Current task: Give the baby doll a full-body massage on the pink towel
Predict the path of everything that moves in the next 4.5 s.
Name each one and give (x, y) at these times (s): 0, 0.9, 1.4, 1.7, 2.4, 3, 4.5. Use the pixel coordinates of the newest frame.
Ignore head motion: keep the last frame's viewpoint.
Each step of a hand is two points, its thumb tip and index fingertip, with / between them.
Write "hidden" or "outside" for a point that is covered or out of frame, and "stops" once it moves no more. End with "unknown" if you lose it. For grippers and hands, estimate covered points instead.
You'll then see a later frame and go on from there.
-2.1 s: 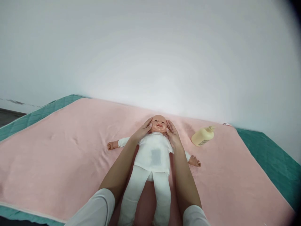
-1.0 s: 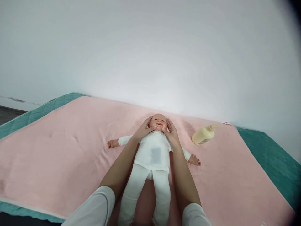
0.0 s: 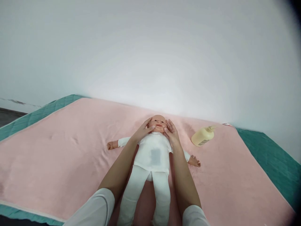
left hand: (155, 126)/(152, 117) (157, 128)/(152, 118) (157, 127)/(153, 117) (154, 125)/(153, 117) (151, 122)/(152, 118) (151, 122)/(152, 118) (114, 141)/(115, 141)
right hand: (165, 128)/(168, 119) (161, 129)/(167, 119) (164, 129)/(169, 119) (165, 128)/(169, 119) (166, 128)/(167, 121) (167, 126)/(167, 121) (201, 162)/(199, 160)

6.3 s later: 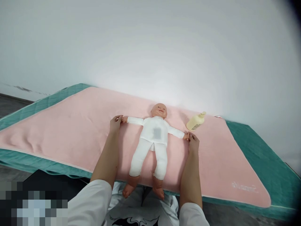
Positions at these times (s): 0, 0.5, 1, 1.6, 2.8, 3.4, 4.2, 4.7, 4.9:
left hand: (122, 117)/(123, 116) (123, 117)/(123, 116) (122, 116)/(123, 116) (123, 117)/(123, 116) (122, 117)/(123, 116) (120, 117)/(121, 116) (148, 126)/(152, 127) (152, 128)/(154, 128) (153, 129)/(154, 128)
right hand: (189, 133)/(188, 133) (188, 134)/(188, 132) (190, 134)/(188, 133) (190, 134)/(189, 133) (190, 134)/(189, 133) (192, 138)/(191, 134) (159, 139)/(153, 134) (158, 133)/(156, 125) (159, 132)/(159, 124)

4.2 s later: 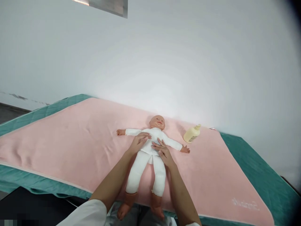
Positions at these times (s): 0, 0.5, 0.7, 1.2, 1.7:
left hand: (147, 138)/(151, 139) (151, 139)/(152, 139) (152, 141)/(153, 140) (152, 142)/(153, 141) (154, 132)/(155, 135)
right hand: (158, 151)/(151, 146) (156, 145)/(155, 137) (157, 144)/(157, 136) (160, 143)/(161, 135) (174, 139)/(173, 135)

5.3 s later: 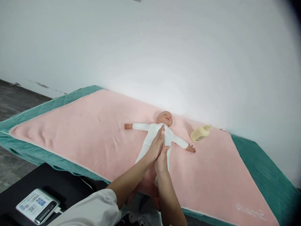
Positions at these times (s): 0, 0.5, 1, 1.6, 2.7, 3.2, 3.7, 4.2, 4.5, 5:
left hand: (166, 138)/(165, 127) (165, 133)/(166, 139) (155, 132)/(154, 138) (157, 133)/(155, 139) (162, 144)/(167, 136) (156, 133)/(159, 127) (152, 129)/(155, 126) stops
right hand: (163, 146)/(160, 131) (178, 127)/(171, 126) (160, 149)/(155, 140) (162, 138)/(166, 129) (167, 137)/(167, 131) (166, 137)/(167, 131) (170, 140)/(165, 136) (161, 142)/(157, 136) (161, 140)/(161, 132) (165, 139)/(168, 132)

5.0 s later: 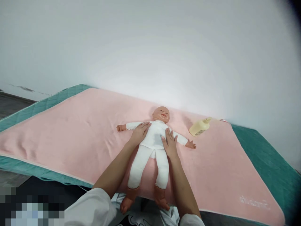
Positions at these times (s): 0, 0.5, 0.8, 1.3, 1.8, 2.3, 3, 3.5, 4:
left hand: (147, 128)/(152, 125) (156, 143)/(160, 143) (158, 151)/(163, 146) (158, 137)/(161, 129) (150, 129)/(152, 123) (149, 128)/(152, 124) (150, 129)/(152, 124) (150, 130)/(153, 124) (158, 145)/(162, 144)
right hand: (162, 136)/(165, 128) (165, 136)/(166, 130) (166, 136)/(166, 130) (166, 136)/(166, 130) (166, 135)/(166, 130) (159, 147)/(151, 146) (159, 137)/(159, 128) (163, 135)/(166, 128) (164, 135)/(166, 128)

